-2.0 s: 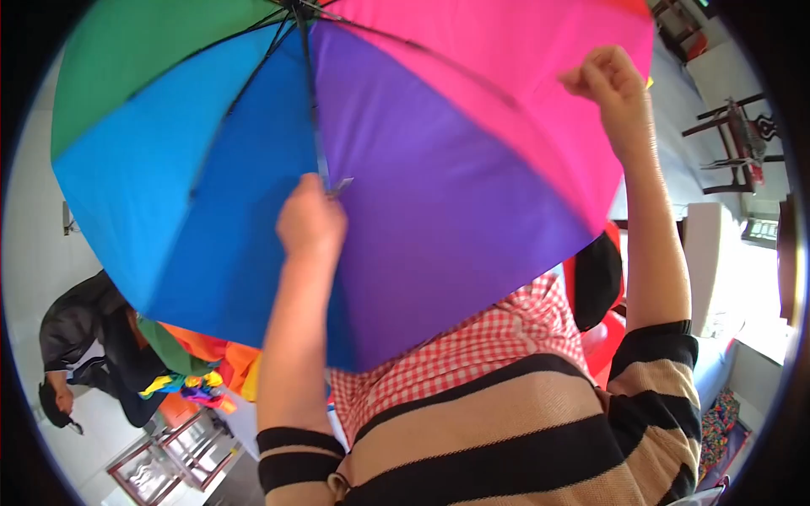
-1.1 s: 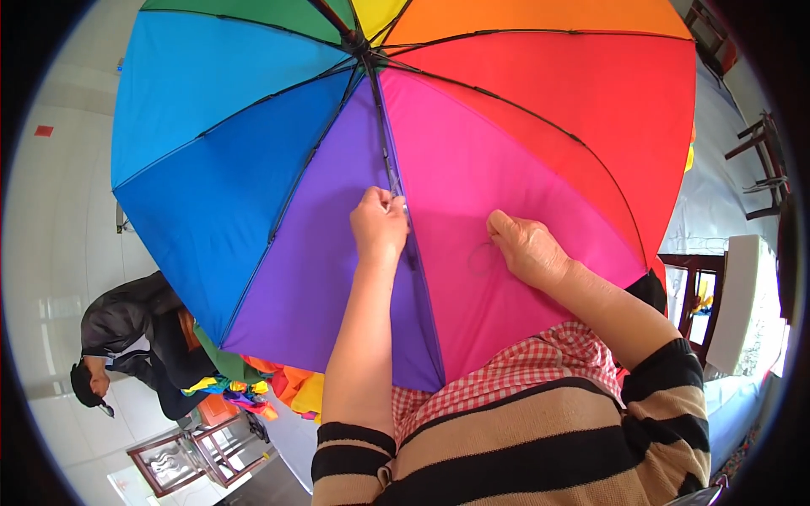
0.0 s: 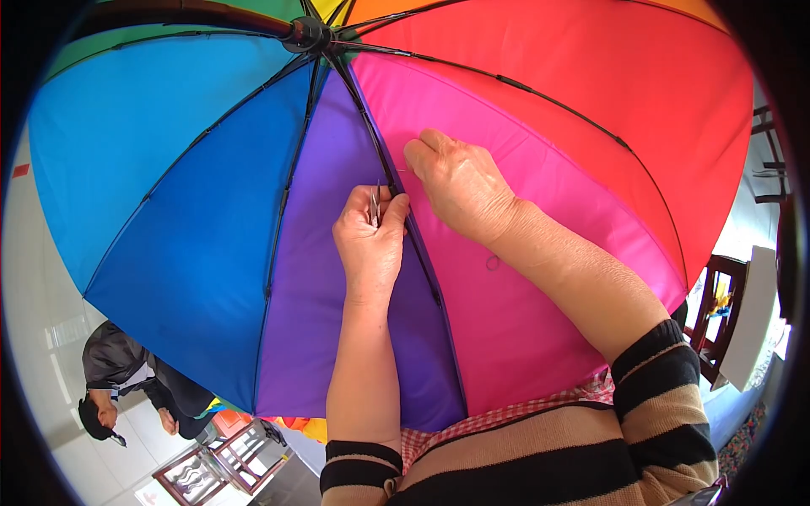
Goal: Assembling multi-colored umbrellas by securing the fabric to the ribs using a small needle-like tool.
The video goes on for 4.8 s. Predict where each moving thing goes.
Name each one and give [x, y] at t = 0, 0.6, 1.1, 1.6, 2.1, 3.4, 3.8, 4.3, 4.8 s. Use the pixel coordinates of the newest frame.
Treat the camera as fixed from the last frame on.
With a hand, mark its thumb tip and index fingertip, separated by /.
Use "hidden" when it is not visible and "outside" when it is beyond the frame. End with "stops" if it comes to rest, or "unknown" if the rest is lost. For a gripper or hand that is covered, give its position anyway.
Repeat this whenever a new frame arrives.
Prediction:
small metal thread snips: [375, 207] [354, 181] [331, 191] [360, 179] [377, 189] [360, 181] [345, 189] [350, 189] [374, 180]
sewing needle with thread: [401, 170] [386, 162] [374, 175] [399, 161] [578, 85] [381, 174] [377, 176] [380, 177] [410, 162]
left hand: [403, 196]/[394, 202] [369, 176]/[367, 176] [359, 183]/[356, 185] [394, 172]/[380, 165] [409, 190]/[374, 173] [367, 178]/[364, 181] [360, 184]/[356, 189] [364, 185]/[358, 189] [382, 176]/[375, 176]
right hand: [428, 171]/[428, 166] [412, 164]/[404, 156] [412, 160]/[406, 152] [417, 150]/[408, 142] [604, 97]/[603, 110] [424, 167]/[421, 160] [430, 177]/[431, 172] [435, 180]/[438, 175] [424, 179]/[434, 175]

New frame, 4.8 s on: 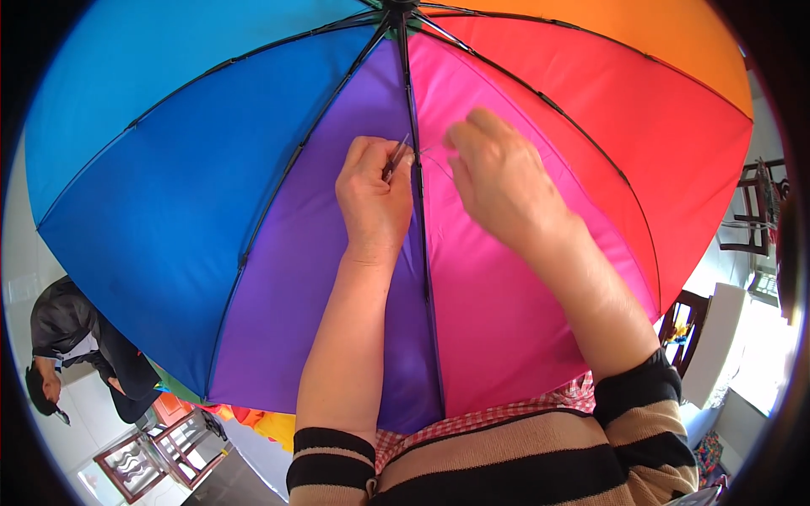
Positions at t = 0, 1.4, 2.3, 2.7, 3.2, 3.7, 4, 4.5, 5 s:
open rainbow umbrella: [399, 126] [420, 111] [405, 115] [404, 128] [410, 224] [422, 238] [421, 246] stops
small metal thread snips: [395, 158] [369, 122] [418, 143] [414, 163] [431, 275] [383, 298] [378, 300] [383, 298] [376, 298]
sewing needle with thread: [434, 148] [465, 184] [661, 114] [667, 140] [470, 319] [448, 282] [443, 301] [433, 303] [417, 301]
left hand: [403, 157]/[397, 155] [412, 131]/[409, 138] [413, 164]/[408, 158] [387, 178]/[383, 169] [421, 282]/[408, 281] [423, 306]/[423, 298] [418, 306]/[421, 299] [414, 296]/[419, 301] [402, 294]/[409, 301]
right hand: [446, 167]/[454, 166] [482, 191]/[483, 182] [670, 114]/[660, 112] [676, 141]/[668, 137] [477, 312]/[477, 311] [469, 285]/[471, 282] [464, 301]/[465, 298] [447, 299]/[444, 292] [452, 299]/[446, 289]

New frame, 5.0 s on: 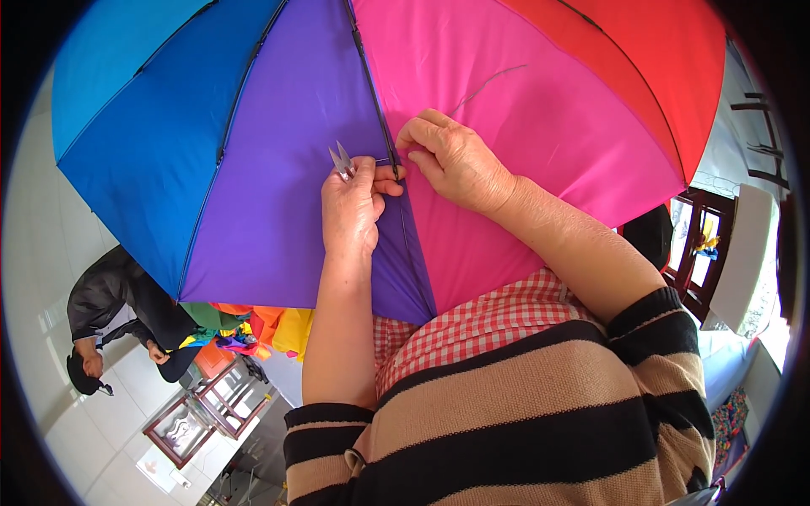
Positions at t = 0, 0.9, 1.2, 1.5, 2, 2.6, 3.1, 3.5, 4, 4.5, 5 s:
sewing needle with thread: [382, 159] [447, 162] [409, 148] [412, 164] [408, 162] [409, 160] [406, 163] [395, 158] [380, 165] [391, 163] [393, 161]
left hand: [368, 155]/[377, 163] [378, 164]/[382, 160] [382, 166]/[386, 161] [382, 164]/[388, 160] [379, 165]/[384, 159] [383, 162]/[386, 159] [382, 162]/[386, 159] [380, 160]/[385, 163] [364, 159]/[372, 168] [374, 158]/[380, 164] [377, 156]/[382, 163]
right hand: [418, 153]/[409, 143] [452, 162]/[465, 160] [428, 142]/[433, 139] [433, 160]/[435, 155] [427, 162]/[428, 157] [425, 157]/[427, 152] [426, 160]/[427, 154] [410, 166]/[411, 151] [426, 171]/[418, 150] [428, 181]/[424, 157] [416, 154]/[420, 149]

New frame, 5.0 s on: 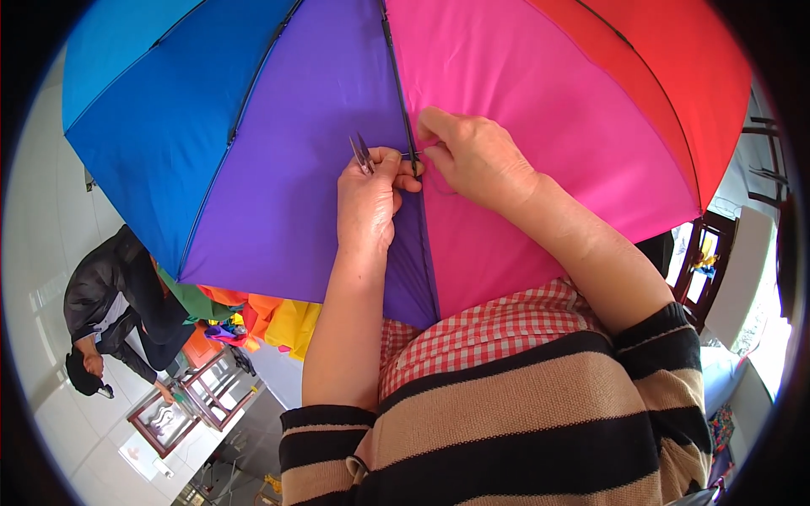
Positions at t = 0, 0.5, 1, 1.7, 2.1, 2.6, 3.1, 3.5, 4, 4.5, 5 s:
open rainbow umbrella: [402, 108] [404, 111] [404, 109] [406, 109] [406, 101] [414, 89] [413, 95] [411, 94] [413, 95] [417, 100] [402, 75]
small metal thread snips: [362, 156] [371, 154] [373, 154] [375, 152] [391, 151] [403, 153] [401, 160] [350, 149] [426, 157] [413, 150] [406, 155]
sewing needle with thread: [410, 154] [418, 154] [431, 153] [419, 149] [549, 53] [479, 152] [517, 87] [393, 134] [491, 109] [560, 61] [576, 59]
left hand: [395, 149]/[399, 156] [404, 150]/[405, 155] [411, 155]/[412, 157] [412, 154]/[413, 157] [421, 155]/[396, 141] [422, 152]/[417, 137] [419, 150]/[415, 148] [392, 138]/[394, 145] [424, 154]/[421, 154] [410, 169]/[409, 159] [394, 163]/[394, 154]
right hand: [435, 149]/[440, 145] [445, 150]/[448, 143] [448, 140]/[457, 137] [449, 147]/[438, 142] [561, 68]/[556, 78] [490, 131]/[496, 139] [511, 84]/[515, 86] [437, 157]/[430, 153] [490, 98]/[490, 103] [564, 58]/[560, 62] [568, 69]/[567, 76]

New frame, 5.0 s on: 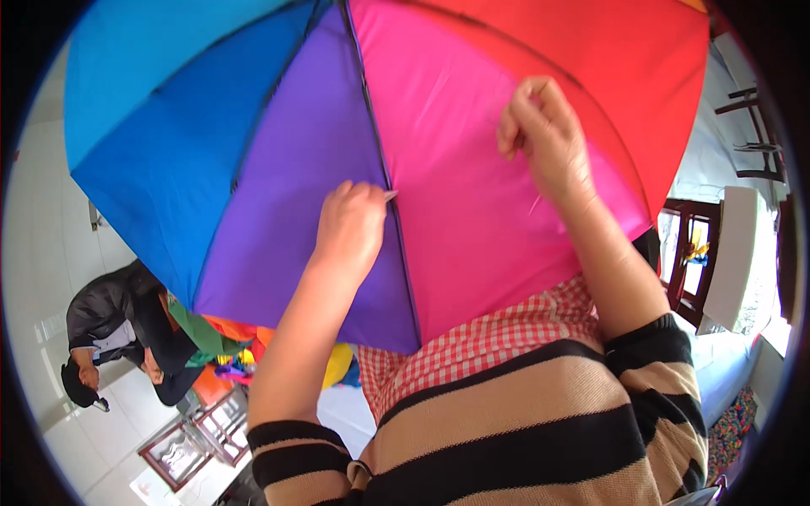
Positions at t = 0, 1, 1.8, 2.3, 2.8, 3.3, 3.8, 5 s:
open rainbow umbrella: [380, 126] hidden hidden [376, 83] [365, 108] [363, 85] [356, 70] [347, 66]
small metal thread snips: [389, 195] hidden hidden [378, 141] [265, 134] [428, 143] [379, 160] [339, 108]
sewing needle with thread: [521, 91] hidden hidden hidden hidden [462, 111] [446, 120] [370, 66]
right hand: [516, 101]/[515, 108] [478, 140]/[483, 139] [479, 141]/[484, 140] [601, 84]/[602, 87] [511, 151]/[516, 153] [465, 103]/[468, 104] [443, 122]/[448, 124] [390, 69]/[394, 64]

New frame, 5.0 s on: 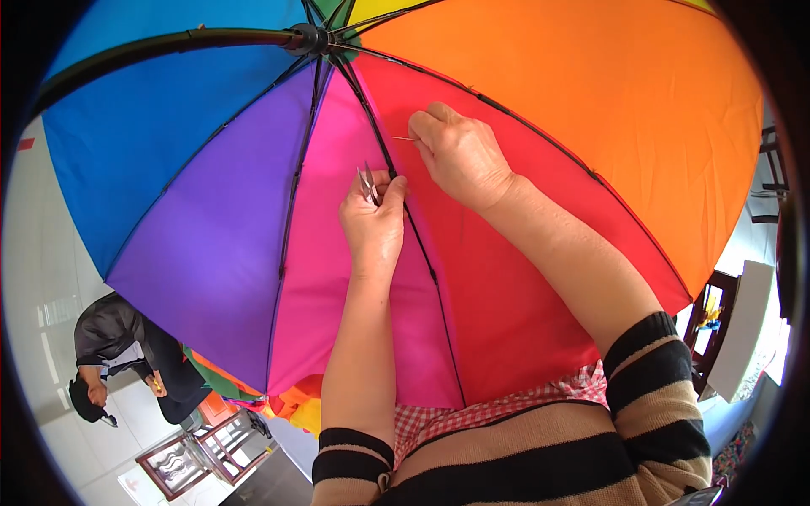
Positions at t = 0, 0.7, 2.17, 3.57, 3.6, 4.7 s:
small metal thread snips: [367, 185] [359, 184] [330, 189] [357, 182] [357, 182] [342, 183]
sewing needle with thread: [402, 138] [394, 153] [373, 169] [411, 152] [411, 151] [381, 168]
left hand: [402, 178]/[396, 180] [384, 172]/[377, 167] [360, 176]/[357, 180] [371, 171]/[364, 162] [371, 171]/[365, 161] [362, 179]/[360, 179]
right hand: [425, 142]/[430, 138] [420, 153]/[412, 147] unknown

